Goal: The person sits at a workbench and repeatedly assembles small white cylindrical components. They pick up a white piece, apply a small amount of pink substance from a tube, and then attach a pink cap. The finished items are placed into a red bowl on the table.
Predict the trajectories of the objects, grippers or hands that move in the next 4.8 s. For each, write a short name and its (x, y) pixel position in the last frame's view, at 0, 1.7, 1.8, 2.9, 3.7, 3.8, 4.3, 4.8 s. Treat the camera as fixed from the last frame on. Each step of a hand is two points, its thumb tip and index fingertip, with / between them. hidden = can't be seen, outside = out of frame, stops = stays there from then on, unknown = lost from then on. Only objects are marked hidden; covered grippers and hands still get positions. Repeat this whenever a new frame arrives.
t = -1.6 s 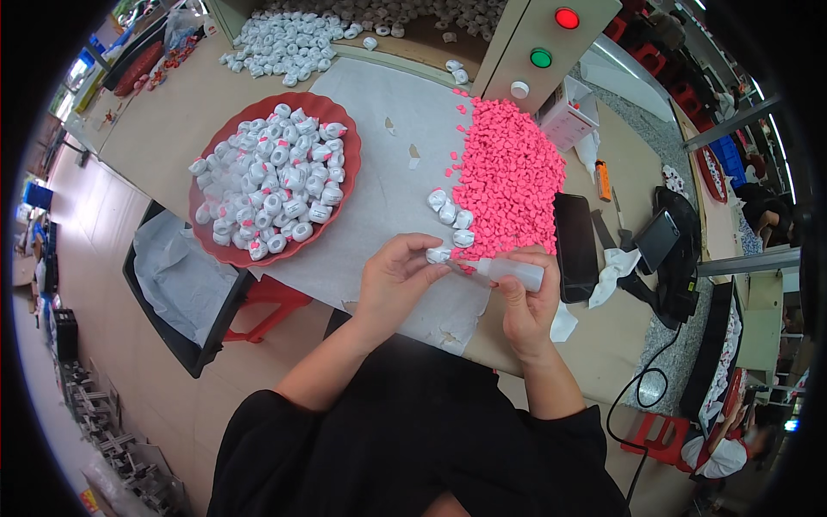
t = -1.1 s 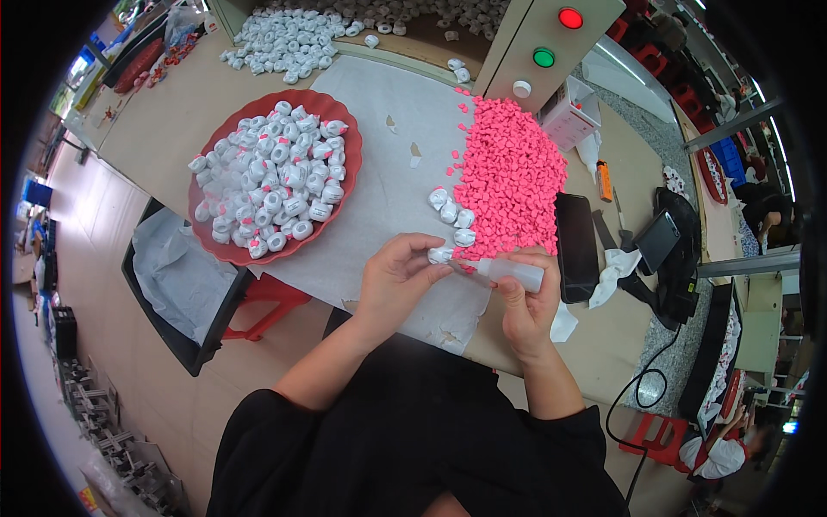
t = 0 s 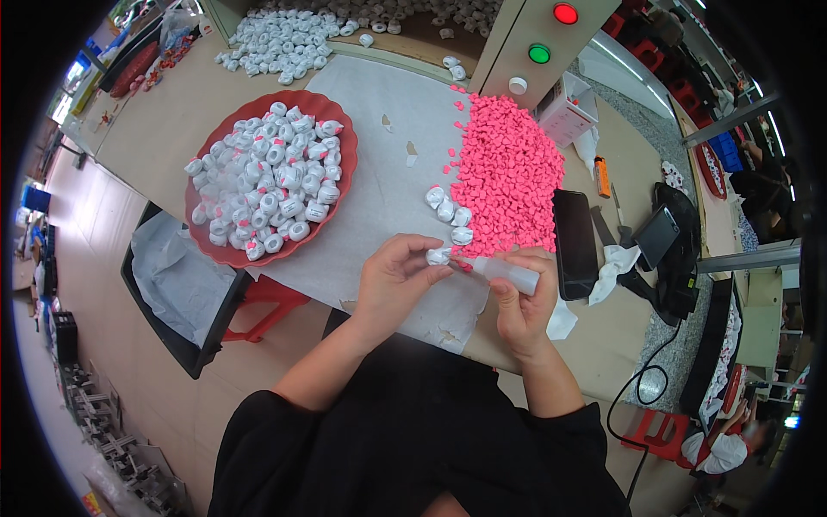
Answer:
translucent glue bottle: (504, 273) hidden (504, 276) (518, 250) (499, 277) (494, 275) (515, 263) (498, 272)
small white cylindrical piece: (438, 257) (435, 255) (435, 257) (433, 252) (426, 244) (428, 245) (436, 252) (446, 264)
small pink cap: hidden hidden hidden hidden hidden hidden (472, 256) (454, 270)
left hand: (443, 270)/(439, 244) (441, 270)/(438, 245) (441, 270)/(438, 245) (437, 268)/(434, 240) (430, 261)/(427, 233) (431, 261)/(428, 233) (437, 265)/(439, 238) (443, 274)/(455, 252)

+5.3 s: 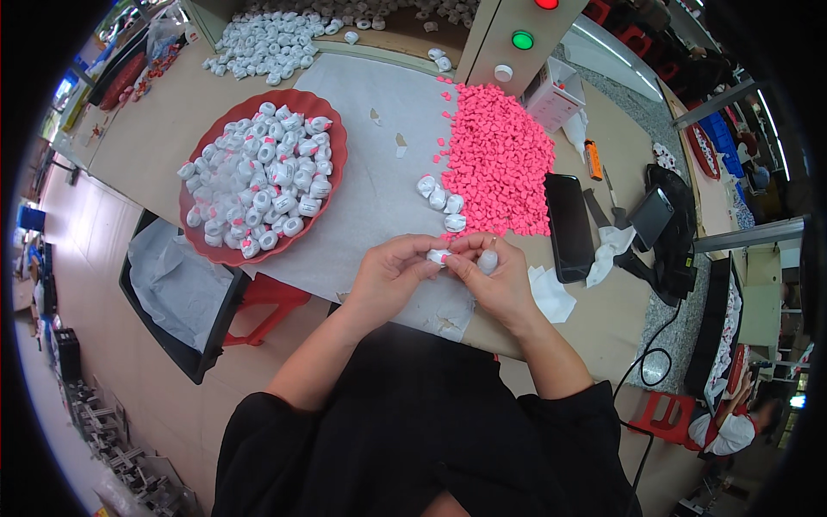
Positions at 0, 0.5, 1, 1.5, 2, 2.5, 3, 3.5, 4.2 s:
translucent glue bottle: (487, 261) (482, 265) (476, 272) (475, 271) (475, 271) (475, 271) (489, 268) (490, 266) (549, 293)
right hand: (450, 259)/(452, 249) (449, 257)/(447, 250) (448, 262)/(451, 253) (448, 261)/(450, 252) (449, 262)/(450, 251) (449, 260)/(449, 249) (456, 257)/(450, 241) (455, 257)/(450, 243) (535, 287)/(539, 273)

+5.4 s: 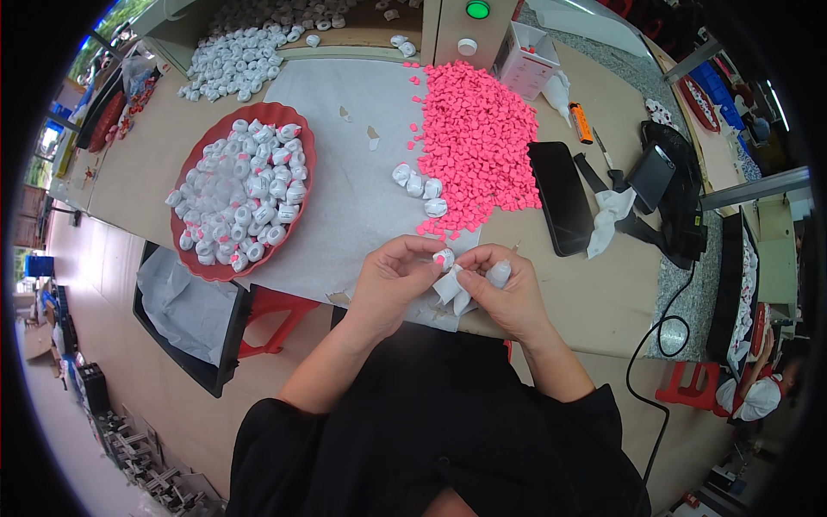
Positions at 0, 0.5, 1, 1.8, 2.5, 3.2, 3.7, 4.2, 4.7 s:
translucent glue bottle: (499, 274) (494, 277) (485, 272) (496, 268) (496, 261) (498, 265) (495, 259) (509, 255) (510, 259)
small pink cap: (439, 260) (447, 261) (449, 257) (446, 250) (447, 251) (449, 254) (453, 257) (438, 243) (440, 254)
left hand: (437, 269)/(442, 247) (444, 273)/(448, 255) (443, 264)/(450, 247) (441, 257)/(449, 242) (440, 257)/(450, 242) (439, 258)/(449, 240) (441, 260)/(453, 244) (426, 241)/(444, 231) (439, 258)/(444, 239)
right hand: (462, 273)/(455, 265) (458, 275)/(460, 265) (455, 265)/(458, 262) (462, 263)/(464, 258) (462, 256)/(464, 255) (460, 263)/(460, 257) (460, 259)/(462, 258) (475, 256)/(470, 247) (472, 259)/(470, 252)

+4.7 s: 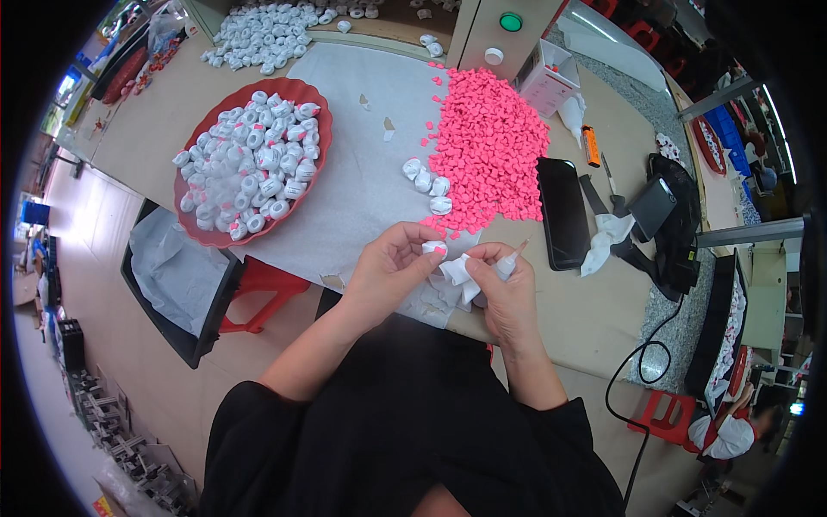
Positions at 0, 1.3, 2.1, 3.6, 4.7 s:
translucent glue bottle: (507, 265) (482, 260) (577, 252) (502, 240) (497, 243)
small white cylindrical piece: (434, 249) (435, 253) (279, 169) hidden hidden
small white cylindrical piece: (412, 168) (412, 168) (412, 168) (426, 232) (427, 233)
small pink cap: (439, 251) (442, 258) (289, 167) hidden hidden
white tissue: (460, 278) (449, 288) (531, 285) (564, 256) (564, 256)
left hand: (438, 254)/(445, 237) (438, 266)/(449, 237) (297, 184)/(288, 158) (431, 245)/(428, 218) (432, 246)/(430, 218)
right hand: (470, 260)/(468, 253) (451, 260)/(450, 259) (547, 237)/(553, 233) (500, 244)/(507, 224) (490, 247)/(501, 229)

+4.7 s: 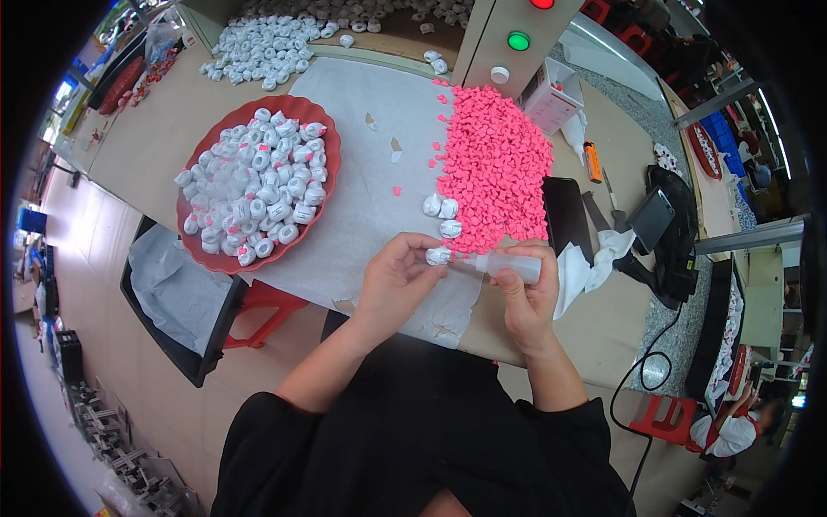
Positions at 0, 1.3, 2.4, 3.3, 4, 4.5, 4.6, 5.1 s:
translucent glue bottle: (507, 266) (505, 272) (551, 240) (481, 277) (476, 281) (502, 276) (499, 276) (494, 280)
small white cylindrical piece: (437, 256) (437, 256) (439, 260) (404, 251) (406, 254) (446, 266) (447, 268) (445, 275)
left hand: (442, 269)/(440, 242) (443, 270)/(437, 244) (443, 277)/(441, 249) (410, 264)/(401, 242) (412, 269)/(404, 243) (442, 274)/(450, 253) (444, 278)/(452, 256) (440, 283)/(449, 263)
right hand: (500, 271)/(510, 252) (487, 281)/(510, 258) (535, 255)/(546, 235) (466, 268)/(466, 261) (466, 270)/(463, 263) (464, 275)/(466, 258) (460, 279)/(463, 259) (457, 279)/(457, 264)

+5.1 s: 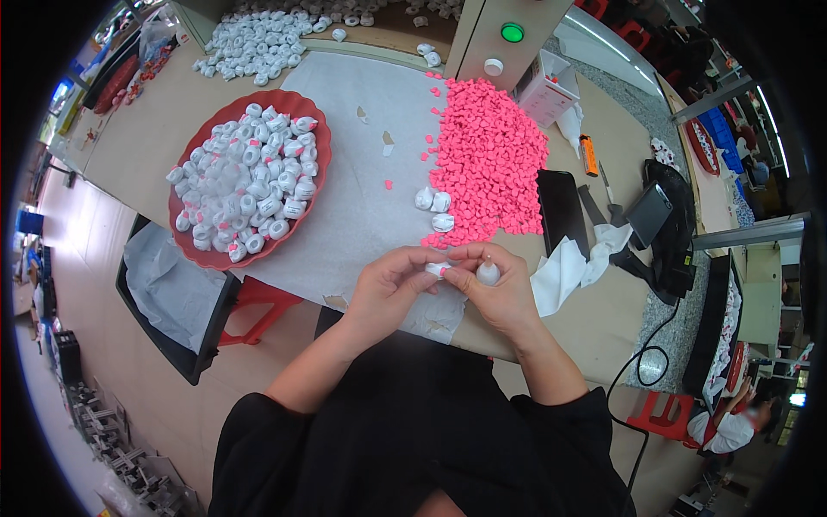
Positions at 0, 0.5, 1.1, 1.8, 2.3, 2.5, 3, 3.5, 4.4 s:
translucent glue bottle: (487, 274) (480, 284) (481, 277) (480, 274) (476, 278) (476, 276) (492, 264) (492, 264) (480, 291)
small white cylindrical piece: (437, 269) (432, 264) (434, 256) (433, 253) (433, 255) (433, 253) (439, 253) (439, 255) (434, 262)
small pink cap: (443, 271) (439, 265) (440, 258) (438, 255) (438, 257) (437, 257) (443, 246) (444, 247) (440, 268)
left hand: (432, 277)/(442, 257) (431, 269)/(441, 250) (431, 260)/(441, 241) (435, 259)/(449, 242) (433, 264)/(443, 248) (432, 259)/(443, 249) (436, 250)/(450, 255) (436, 252)/(451, 255) (434, 270)/(448, 245)
right hand: (449, 273)/(450, 258) (446, 272)/(444, 260) (447, 266)/(445, 257) (447, 263)/(442, 256) (444, 265)/(443, 260) (444, 265)/(443, 261) (458, 254)/(451, 254) (457, 255)/(449, 253) (451, 275)/(446, 261)

